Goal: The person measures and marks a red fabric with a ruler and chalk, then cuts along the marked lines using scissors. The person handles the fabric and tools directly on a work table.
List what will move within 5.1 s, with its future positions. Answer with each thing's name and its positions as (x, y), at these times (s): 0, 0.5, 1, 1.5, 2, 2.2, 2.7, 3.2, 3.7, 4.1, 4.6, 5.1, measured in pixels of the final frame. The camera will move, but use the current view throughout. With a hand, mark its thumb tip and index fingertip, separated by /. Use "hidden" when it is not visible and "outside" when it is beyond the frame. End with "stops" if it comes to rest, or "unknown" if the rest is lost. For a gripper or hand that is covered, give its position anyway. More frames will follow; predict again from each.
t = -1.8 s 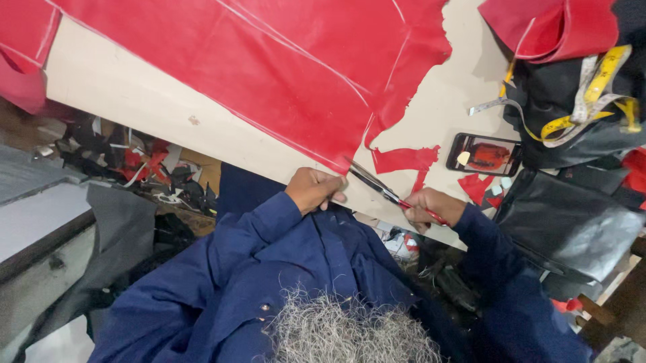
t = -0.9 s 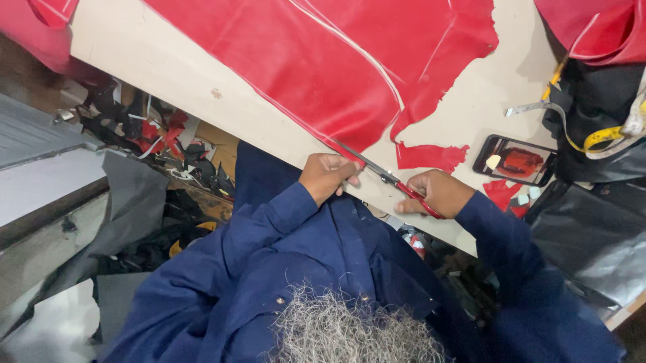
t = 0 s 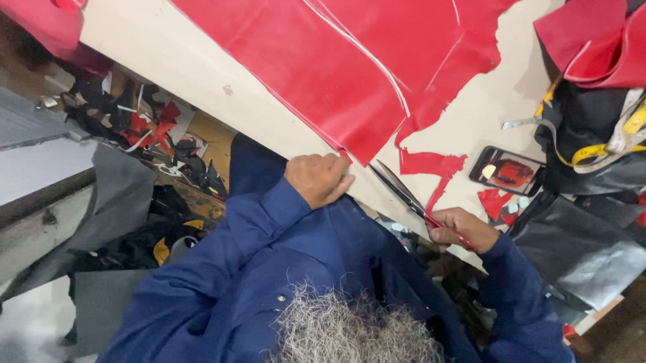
red-handled scissors: (416, 208) (395, 189) (365, 163) (351, 150) (330, 132) (328, 126) (371, 121) (378, 136) outside outside outside outside
large chalk-marked red leather sheet: (394, 40) (404, 37) (395, 37) (399, 39) (397, 27) (388, 9) outside outside stops
red leather panel with curved edge: hidden hidden hidden hidden hidden hidden (287, 49) (236, 13) outside outside outside outside
thin tapered red leather strip: (341, 152) (345, 148) (337, 148) (333, 148) (322, 139) (316, 133) (306, 144) stops
left hand: (352, 178)/(339, 171) (345, 166)/(341, 161) (344, 169)/(342, 164) (344, 171)/(340, 170) (342, 173)/(336, 173) (340, 175)/(337, 174) (350, 159)/(334, 145) (255, 25)/(253, 14) outside outside outside outside
right hand: (429, 236)/(437, 241) (406, 215)/(409, 219) (373, 188)/(384, 195) (358, 177)/(375, 184) (336, 156)/(354, 166) (330, 154)/(351, 165) (370, 153)/(377, 166) (357, 164)/(362, 175) outside/(207, 33) outside/(213, 6) outside/(210, 1) outside

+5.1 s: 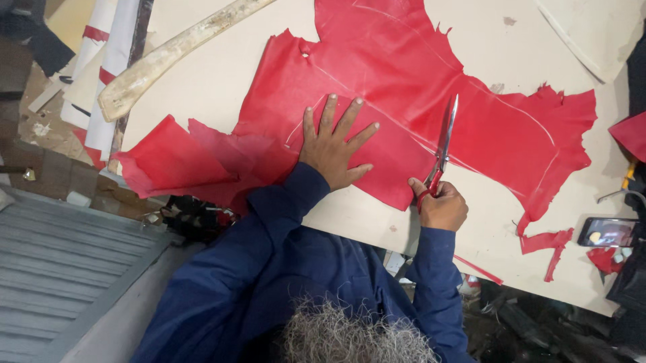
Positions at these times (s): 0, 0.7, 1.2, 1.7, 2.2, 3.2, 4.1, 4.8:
red-handled scissors: (441, 158) (387, 213) (356, 185) (344, 234) (304, 233) (325, 193) (453, 223) (430, 150)
large chalk-marked red leather sheet: (409, 81) (416, 91) (416, 88) (424, 111) (430, 145) (419, 127) (519, 151) (519, 151)
red leather panel with curved edge: (378, 156) (400, 182) (400, 182) (400, 182) (400, 182) (400, 182) (400, 182) (387, 180)
left hand: (371, 171)/(378, 125) (308, 191)/(304, 190) (303, 185)/(299, 186) (274, 199)/(272, 191) (290, 202)/(292, 194) (287, 190)/(294, 181) (336, 167)/(339, 155) (344, 182)/(349, 165)
right hand: (409, 183)/(424, 202) (401, 231)/(412, 242) (366, 205)/(385, 213) (351, 251)/(359, 272) (291, 247)/(281, 267) (316, 202)/(300, 225) (419, 232)/(430, 252) (439, 177)/(470, 179)

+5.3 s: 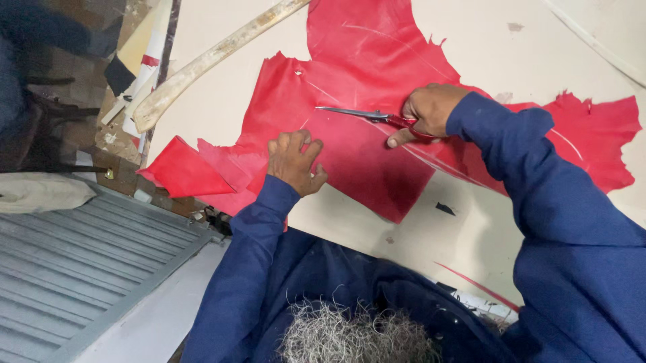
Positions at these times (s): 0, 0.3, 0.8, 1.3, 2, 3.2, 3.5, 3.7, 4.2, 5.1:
red-handled scissors: (376, 117) (391, 157) (484, 296) (560, 289) (589, 210) (645, 299) outside (643, 287) (621, 279) (628, 293)
large chalk-marked red leather sheet: (389, 81) (389, 81) (389, 81) (389, 81) (427, 93) (550, 135) (517, 147) (508, 163) (556, 188) (562, 207)
red leather panel with curved edge: (368, 166) (369, 173) (423, 184) outside (641, 159) stops
small zigzag red leather scrap: (598, 270) (598, 270) (598, 270) (598, 270) (598, 270) (598, 270) (598, 270) (598, 270) (598, 270) (609, 290)
left hand: (320, 165)/(320, 145) (330, 170)/(324, 128) (393, 174)/(400, 136) (601, 119)/(615, 97) (320, 89)/(326, 62) (588, 277)/(593, 252) (572, 274)/(582, 259) (569, 283)/(581, 269) (575, 283)/(584, 276) (578, 288)/(587, 280)
right hand: (390, 146)/(431, 131) (391, 193)/(426, 188) (461, 304)/(460, 315) (527, 298)/(533, 307) (560, 229)/(574, 236) outside outside outside outside (637, 317)/outside

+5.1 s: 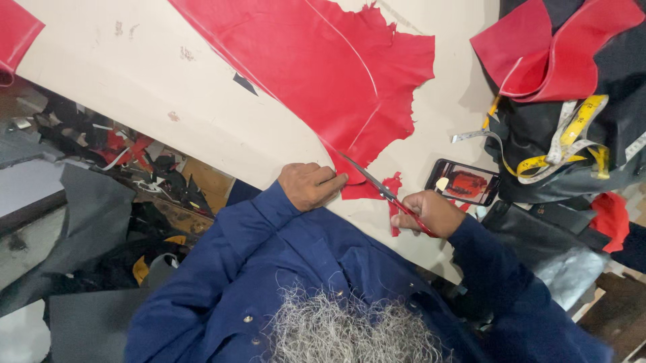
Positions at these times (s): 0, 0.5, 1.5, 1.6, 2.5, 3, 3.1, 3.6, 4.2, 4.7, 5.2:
red-handled scissors: (390, 196) (364, 170) (303, 122) (302, 124) (272, 95) (241, 64) (224, 47) (193, 21) outside outside outside
large chalk-marked red leather sheet: (283, 50) (265, 41) outside outside outside outside outside outside outside outside outside
small zigzag red leather scrap: (371, 191) (367, 184) (344, 168) stops
left hand: (338, 185)/(344, 175) (337, 186)/(343, 176) (225, 86)/(215, 65) (236, 82)/(230, 60) (229, 69)/(223, 65) (230, 71)/(223, 68) (228, 73)/(221, 68) (225, 70)/(218, 63) (134, 40)/(128, 37) outside outside
right hand: (389, 218)/(399, 223) (370, 200)/(390, 207) (312, 148)/(335, 160) (308, 147)/(332, 159) (272, 115)/(301, 131) (248, 80)/(275, 103) (237, 68)/(267, 93) (200, 40)/(240, 63) outside/(168, 21) outside outside

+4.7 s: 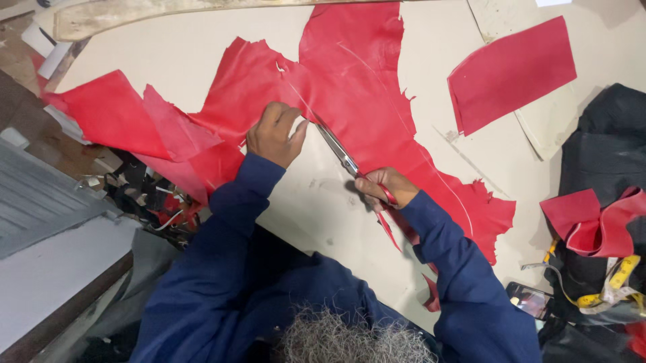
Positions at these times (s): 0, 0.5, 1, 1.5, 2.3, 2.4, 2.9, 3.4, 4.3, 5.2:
red-handled scissors: (350, 166) (346, 151) (319, 124) (304, 151) (247, 136) (248, 132) (234, 129) (257, 106) (331, 251) (404, 309)
large chalk-marked red leather sheet: (363, 111) (366, 104) (356, 98) (370, 122) (376, 162) stops
large ragged red leather offcut: hidden hidden hidden (131, 111) (143, 95) (131, 90) (99, 26) (115, 19) (279, 170) (246, 101)
left hand: (305, 122)/(298, 111) (303, 114)/(301, 111) (299, 115)/(297, 111) (230, 39)/(230, 33) (250, 107)/(262, 90) (252, 101)/(258, 91) (268, 75)/(276, 64) (270, 68)/(275, 62) (233, 195)/(260, 151) (192, 74)/(183, 43)
right hand: (355, 183)/(373, 199) (352, 169)/(367, 184) (323, 146)/(341, 161) (311, 161)/(316, 186) (237, 147)/(212, 164) (234, 140)/(209, 157) (216, 138)/(191, 161) (245, 112)/(219, 132) (312, 257)/(295, 268) (402, 325)/(379, 326)

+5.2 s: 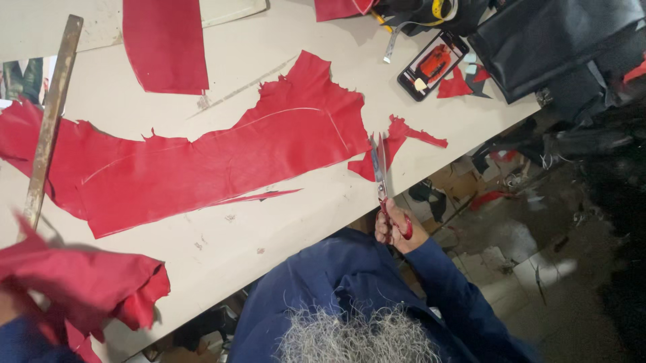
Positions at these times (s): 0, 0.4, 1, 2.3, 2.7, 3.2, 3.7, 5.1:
red-handled scissors: (382, 190) (362, 216) (364, 181) (362, 126) (368, 94) (343, 89) (325, 84) (272, 91)
large chalk-marked red leather sheet: (202, 169) (193, 169) (188, 166) (176, 147) (196, 154) (197, 159) (198, 153) (190, 148)
large ragged red leather offcut: (81, 282) (60, 258) stops
left hand: (66, 304)/(32, 306) (295, 172)/(299, 161) (329, 160)/(327, 154) (326, 150)/(326, 139) (337, 146)/(335, 138) (339, 147)/(338, 138) (343, 150)/(338, 142) (345, 143)/(340, 135)
right hand: (393, 201)/(385, 223) (376, 223)/(376, 249) (359, 195)/(365, 213) (374, 141)/(383, 157) (383, 108)/(400, 108) (362, 101)/(384, 95) (349, 97)/(372, 81) (292, 109)/(317, 82)

